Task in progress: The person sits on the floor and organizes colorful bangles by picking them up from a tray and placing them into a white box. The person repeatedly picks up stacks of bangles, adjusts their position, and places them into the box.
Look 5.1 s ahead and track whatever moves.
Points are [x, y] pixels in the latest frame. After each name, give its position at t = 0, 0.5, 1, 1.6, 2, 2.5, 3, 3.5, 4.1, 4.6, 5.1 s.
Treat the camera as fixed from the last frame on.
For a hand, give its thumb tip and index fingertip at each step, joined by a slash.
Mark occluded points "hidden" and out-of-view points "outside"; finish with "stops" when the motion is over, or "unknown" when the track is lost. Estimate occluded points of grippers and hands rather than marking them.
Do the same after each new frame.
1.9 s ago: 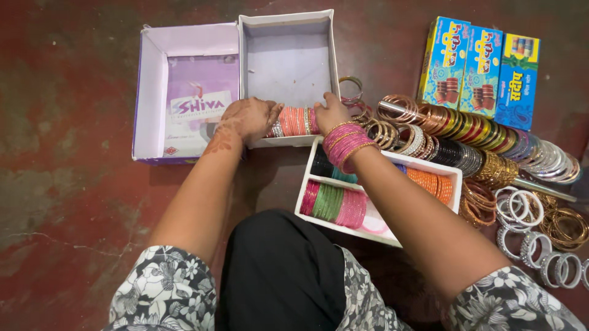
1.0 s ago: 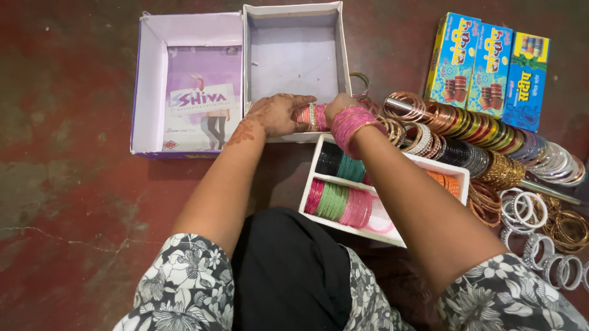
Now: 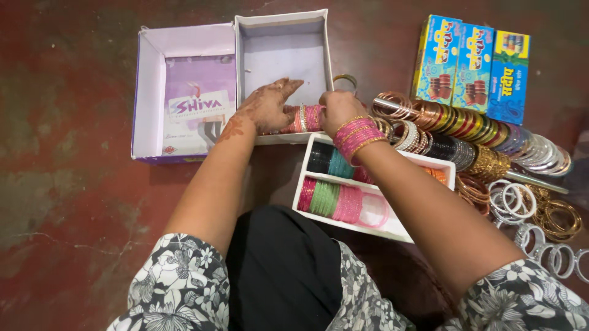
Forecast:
pink and gold bangle bunch: hidden hidden hidden [466, 194] [481, 199] [460, 197] [444, 196] [358, 142] [299, 76] [261, 71] [251, 79]
left hand: [295, 112]/[301, 78] [405, 190]/[442, 142] [445, 216]/[467, 162] [446, 222]/[455, 171] [446, 219]/[472, 173] [445, 221]/[457, 178] [435, 224]/[452, 173] [357, 139]/[354, 130] [230, 61]/[246, 59] [213, 76]/[237, 80] [212, 81]/[236, 83]
right hand: [324, 110]/[323, 104] [402, 184]/[446, 143] [433, 202]/[453, 163] [369, 211]/[357, 200] [380, 215]/[366, 208] [400, 236]/[377, 234] [394, 227]/[372, 231] [405, 160]/[380, 155] [299, 90]/[298, 90] [254, 77]/[259, 79] [247, 84]/[254, 87]

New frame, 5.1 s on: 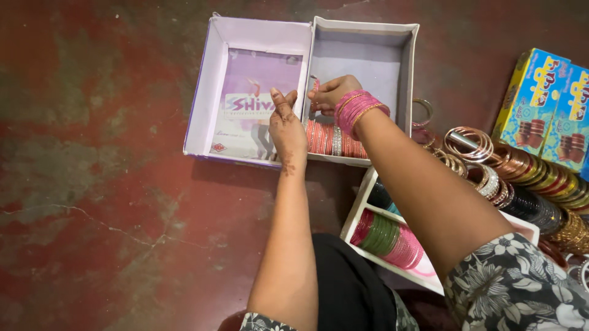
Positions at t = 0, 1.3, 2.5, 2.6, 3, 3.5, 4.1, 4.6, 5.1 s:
pink and gold bangle bunch: [315, 91] [311, 97] [310, 106] stops
pink and gold bangle bunch: hidden hidden hidden hidden hidden [576, 264] [570, 279] [559, 255] [558, 274]
left hand: [274, 91]/[295, 92] [274, 87]/[295, 90] [517, 254]/[560, 168] [522, 264]/[566, 188] [555, 300]/[588, 224] [565, 311]/outside [569, 316]/[581, 260] [584, 277]/[564, 210] [560, 321]/[588, 264]
right hand: [308, 95]/[312, 98] [313, 110]/[321, 105] [488, 172]/[507, 135] [492, 169]/[503, 140] [506, 194]/[511, 194] [528, 252]/[545, 211] [503, 313]/[467, 269] outside/[480, 295] outside/[450, 297]

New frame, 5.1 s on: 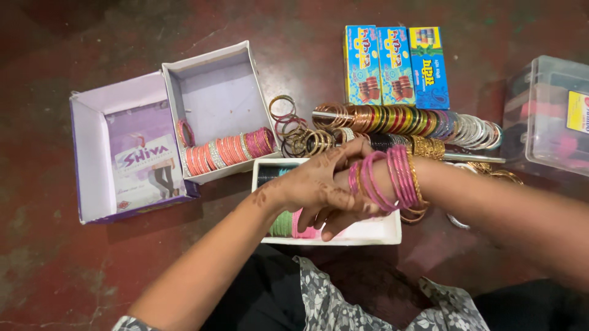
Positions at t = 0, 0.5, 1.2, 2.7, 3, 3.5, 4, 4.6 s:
pink and gold bangle bunch: [355, 180] [351, 174] [342, 179] [258, 144] [217, 114] [201, 116] [201, 130] [203, 132]
left hand: [361, 212]/[374, 165] [364, 192]/[359, 161] [344, 182]/[332, 168] [261, 137]/[264, 129] [171, 125]/[171, 124] [166, 137]/[165, 132] [171, 139]/[167, 127] [167, 139]/[160, 126]
right hand: [335, 242]/[311, 232] [314, 232]/[293, 224] [316, 234]/[284, 227] [277, 158]/[268, 146] [225, 131]/[226, 128] [196, 121]/[205, 119] [198, 131]/[207, 133] [199, 137]/[212, 134]

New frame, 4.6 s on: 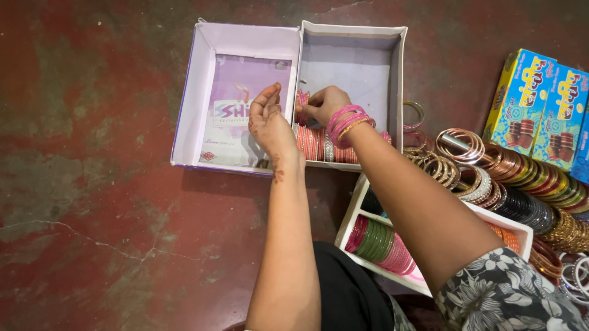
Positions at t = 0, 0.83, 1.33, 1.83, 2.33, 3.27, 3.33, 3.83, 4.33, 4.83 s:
pink bangle bunch: hidden hidden [533, 231] [519, 234] [528, 239] [526, 237] [525, 236] [515, 222] [440, 174] [346, 92]
left hand: [275, 104]/[274, 87] [505, 247]/[536, 168] [535, 278]/[543, 202] [517, 274]/[521, 216] [527, 282]/[535, 221] [526, 270]/[510, 215] [524, 271]/[508, 216] [516, 252]/[528, 185] [456, 201]/[448, 163] [308, 85]/[311, 74]
right hand: [298, 111]/[309, 111] [386, 216]/[377, 188] [417, 248]/[399, 223] [451, 277]/[429, 254] [473, 287]/[448, 270] [471, 284]/[443, 270] [465, 285]/[439, 271] [478, 274]/[434, 260] [422, 199]/[427, 193] [345, 100]/[342, 106]

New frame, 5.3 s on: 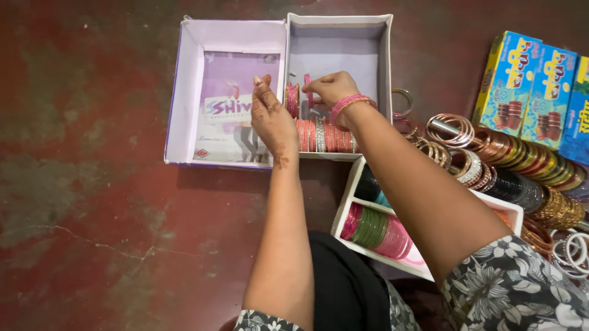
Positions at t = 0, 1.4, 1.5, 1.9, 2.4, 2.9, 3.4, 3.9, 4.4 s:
pink bangle bunch: [308, 90] [300, 99] stops
pink and gold bangle bunch: hidden hidden hidden [528, 216] [501, 216] [490, 218] [486, 216] [493, 217] [508, 210]
left hand: [259, 83]/[269, 79] [402, 112]/[395, 62] [450, 151]/[448, 86] [520, 259]/[569, 193] [516, 258]/[524, 195] [504, 249]/[506, 203] [500, 245]/[498, 201] [505, 229]/[486, 198] [523, 224]/[513, 186]
right hand: [308, 89]/[307, 92] [363, 107]/[370, 109] [380, 127]/[375, 115] [567, 255]/outside [430, 253]/[407, 235] [447, 263]/[419, 252] [464, 269]/[427, 257] [466, 274]/[427, 261] [481, 259]/[437, 255]

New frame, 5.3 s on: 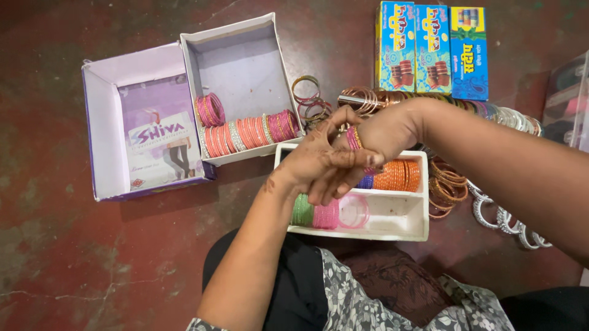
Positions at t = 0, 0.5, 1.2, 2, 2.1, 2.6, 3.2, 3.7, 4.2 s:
pink and gold bangle bunch: [358, 147] [318, 131] [246, 83] [227, 102] stops
left hand: [367, 161]/[361, 127] [328, 136]/[325, 118] [189, 87]/[199, 79] [179, 97]/[202, 95] [177, 96]/[202, 93] [176, 96]/[200, 95] [280, 106]/[280, 91] [334, 183]/[323, 191] [327, 197]/[313, 198]
right hand: [334, 165]/[332, 189] [327, 159]/[300, 171] [244, 91]/[249, 94] [225, 102]/[229, 102] [224, 101]/[229, 102] [232, 89]/[238, 96] [300, 102]/[298, 99] [353, 164]/[349, 167] [355, 196]/[362, 191]

